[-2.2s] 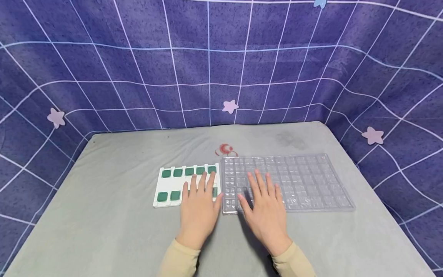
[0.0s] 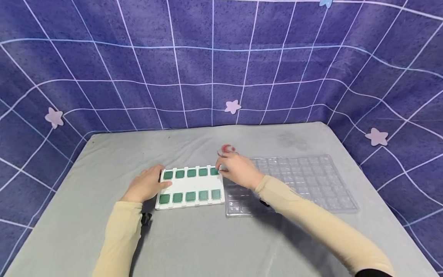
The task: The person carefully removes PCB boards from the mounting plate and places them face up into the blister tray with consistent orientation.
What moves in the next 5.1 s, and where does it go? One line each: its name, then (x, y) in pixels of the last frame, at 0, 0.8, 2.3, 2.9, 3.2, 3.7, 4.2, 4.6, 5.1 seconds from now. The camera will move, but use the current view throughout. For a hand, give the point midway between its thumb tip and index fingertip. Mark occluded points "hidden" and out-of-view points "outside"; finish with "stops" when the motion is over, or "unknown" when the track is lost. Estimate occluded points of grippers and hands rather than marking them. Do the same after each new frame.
green square PCB board: (215, 171) (215, 171) (230, 163) (228, 165) (228, 165) (228, 165) (228, 165) hidden hidden
right hand: (213, 172) (209, 174) (225, 166) (224, 169) (223, 170) (224, 169) (224, 167) (219, 166) (200, 169)

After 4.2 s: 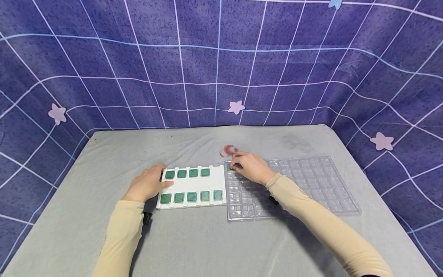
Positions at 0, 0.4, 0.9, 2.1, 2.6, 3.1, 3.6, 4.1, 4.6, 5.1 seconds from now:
green square PCB board: (205, 172) (205, 172) (205, 172) (206, 172) (209, 168) (230, 164) (242, 165) stops
right hand: (227, 168) (222, 166) (203, 170) (199, 175) (203, 170) (222, 166) (234, 166) stops

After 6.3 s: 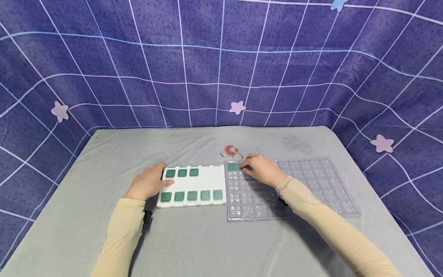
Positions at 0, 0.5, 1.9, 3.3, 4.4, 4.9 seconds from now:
green square PCB board: (194, 172) (194, 172) (193, 173) (196, 172) (238, 168) (254, 166)
right hand: (237, 169) (237, 169) (187, 176) (191, 175) (229, 171) (247, 169)

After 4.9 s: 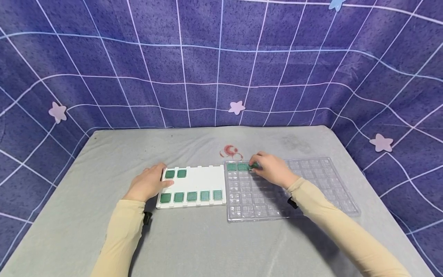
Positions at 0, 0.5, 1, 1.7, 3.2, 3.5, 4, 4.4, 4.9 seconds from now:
right hand: (246, 169) (248, 169) (249, 169) (246, 168) (247, 166) (243, 165) (223, 174) (214, 193) (212, 198)

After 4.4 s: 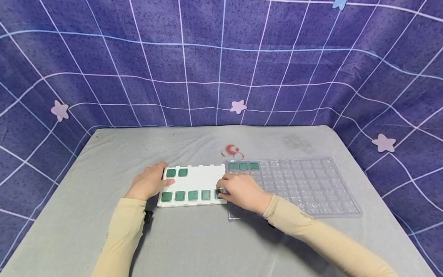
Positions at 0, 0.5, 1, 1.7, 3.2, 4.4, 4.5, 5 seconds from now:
green square PCB board: (218, 194) (218, 194) (219, 193) (226, 189) (236, 176) stops
right hand: (215, 192) (213, 197) (215, 196) (219, 192) (227, 179) stops

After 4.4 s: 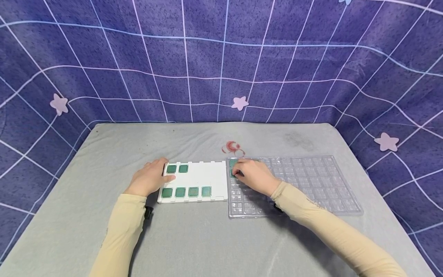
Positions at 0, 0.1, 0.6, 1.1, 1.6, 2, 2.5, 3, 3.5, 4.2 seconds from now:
right hand: (230, 175) (230, 175) (230, 176) (223, 176) (206, 191) (201, 196) (202, 194) (201, 194) (201, 193) (206, 189)

